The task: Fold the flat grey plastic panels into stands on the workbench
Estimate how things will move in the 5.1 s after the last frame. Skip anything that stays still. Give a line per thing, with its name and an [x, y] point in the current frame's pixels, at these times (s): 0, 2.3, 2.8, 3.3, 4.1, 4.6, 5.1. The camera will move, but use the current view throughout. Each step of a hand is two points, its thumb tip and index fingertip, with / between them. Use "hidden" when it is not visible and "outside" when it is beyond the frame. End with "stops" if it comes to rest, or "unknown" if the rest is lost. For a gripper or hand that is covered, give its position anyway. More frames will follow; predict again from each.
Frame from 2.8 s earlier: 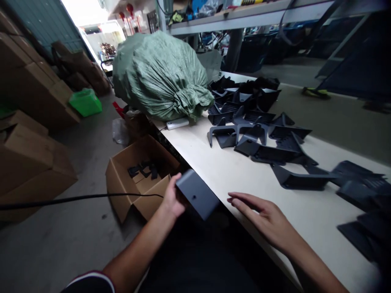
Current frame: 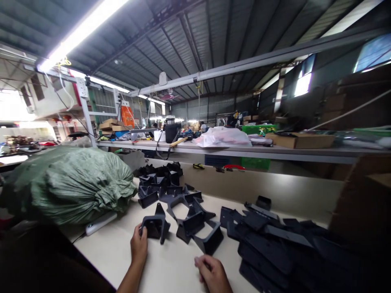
grey U-shaped plastic bracket: [155, 221] [178, 259] [184, 256] [177, 251] [176, 262] hidden hidden
left hand: [145, 227]/[144, 224] [167, 240]/[168, 240] [159, 235]/[165, 241] [152, 244]/[164, 251] [111, 230]/[112, 230] [96, 228]/[86, 223] [100, 230]/[93, 226]

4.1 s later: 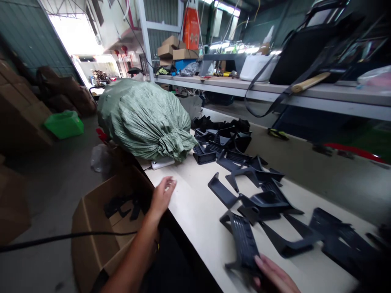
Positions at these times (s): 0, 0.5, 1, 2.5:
grey U-shaped plastic bracket: [244, 243] hidden hidden [266, 246]
white power bank: [163, 163] [163, 161] [164, 162] [174, 169]
left hand: [176, 181]/[175, 179] [159, 167]/[151, 160] [162, 169]/[156, 163] [182, 179]/[174, 162]

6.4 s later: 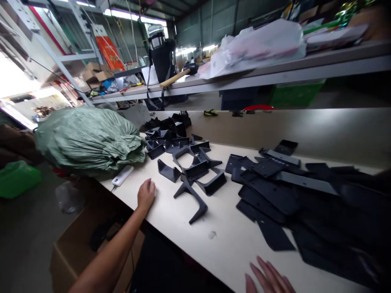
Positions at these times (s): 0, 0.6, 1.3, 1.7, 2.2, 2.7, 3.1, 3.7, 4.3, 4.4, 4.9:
grey U-shaped plastic bracket: [194, 196] [194, 196] [194, 196] [194, 196] [194, 196] [194, 196] [194, 196] [194, 196] [196, 200] [192, 205] [159, 208]
flat grey plastic panel: [266, 168] [266, 168] [266, 168] [266, 168] [266, 168] [266, 168] [266, 168] [278, 169] [234, 243] [232, 241] [223, 219]
left hand: [153, 183]/[152, 179] [156, 184]/[155, 181] [164, 195]/[164, 189] [163, 200]/[164, 192] [164, 201]/[165, 194] [165, 201]/[167, 195] [167, 202]/[170, 197] [181, 208]/[186, 207] [200, 189]/[194, 205] [198, 192]/[193, 203] [154, 208]/[166, 197]

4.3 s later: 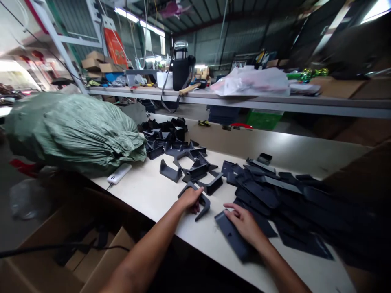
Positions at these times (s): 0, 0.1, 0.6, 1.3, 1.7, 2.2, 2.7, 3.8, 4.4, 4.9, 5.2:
grey U-shaped plastic bracket: [200, 198] [196, 202] [170, 204] [182, 220] [182, 210] [180, 209] [181, 206] [196, 208] [187, 217] [184, 223] [183, 230]
flat grey plastic panel: [233, 234] [230, 233] [220, 216] [206, 219] [196, 219] [191, 217] [191, 218] [204, 220] [194, 233] [198, 240] [200, 246]
left hand: [205, 188]/[199, 202] [202, 190]/[198, 200] [167, 203]/[177, 193] [166, 196]/[191, 202] [176, 200]/[195, 198] [179, 203]/[198, 203] [182, 205]/[197, 203] [198, 222]/[212, 204] [187, 195]/[188, 203] unknown
right hand: [225, 210]/[222, 207] [222, 209]/[220, 205] [222, 225]/[222, 211] [204, 235]/[206, 210] [193, 232]/[196, 207] [186, 234]/[191, 209] [186, 234]/[191, 210] [202, 215]/[198, 212] [189, 231]/[191, 216] [208, 233]/[206, 233] [210, 230]/[207, 233]

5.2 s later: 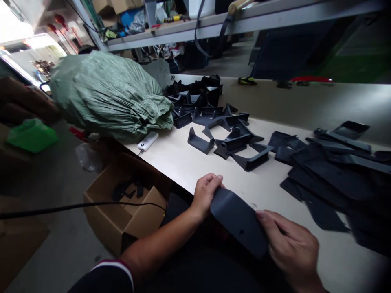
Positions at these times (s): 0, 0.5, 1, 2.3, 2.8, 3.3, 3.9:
grey U-shaped plastic bracket: [219, 203] [214, 212] [213, 220] [212, 202] [211, 198] [209, 196] [212, 211]
flat grey plastic panel: [239, 223] [237, 229] [232, 208] [218, 215] [218, 214] [217, 212] [226, 216]
left hand: [222, 175]/[221, 187] [230, 210]/[214, 215] [222, 214]/[215, 216] [207, 189]/[214, 191] [210, 189]/[218, 191] [206, 185]/[213, 187] [204, 187]/[210, 194]
right hand: [257, 211]/[251, 213] [243, 203]/[242, 210] [243, 207]/[233, 211] [222, 210]/[219, 196] [211, 218]/[214, 196] [214, 214]/[214, 198] [235, 207]/[232, 220]

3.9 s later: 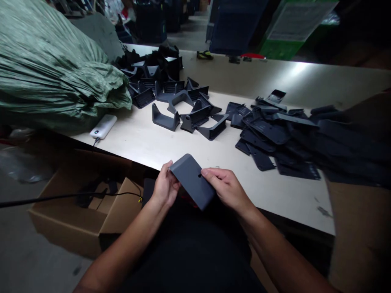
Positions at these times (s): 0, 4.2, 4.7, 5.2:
grey U-shaped plastic bracket: [182, 181] [161, 170] [55, 163] [37, 187]
flat grey plastic panel: [194, 181] [168, 163] [56, 152] [34, 180]
left hand: [172, 161]/[179, 166] [138, 164]/[138, 171] [24, 182]/[41, 183] [27, 157]/[45, 154]
right hand: [201, 169]/[199, 183] [187, 152]/[186, 161] [199, 155]/[196, 159] [197, 156]/[196, 159]

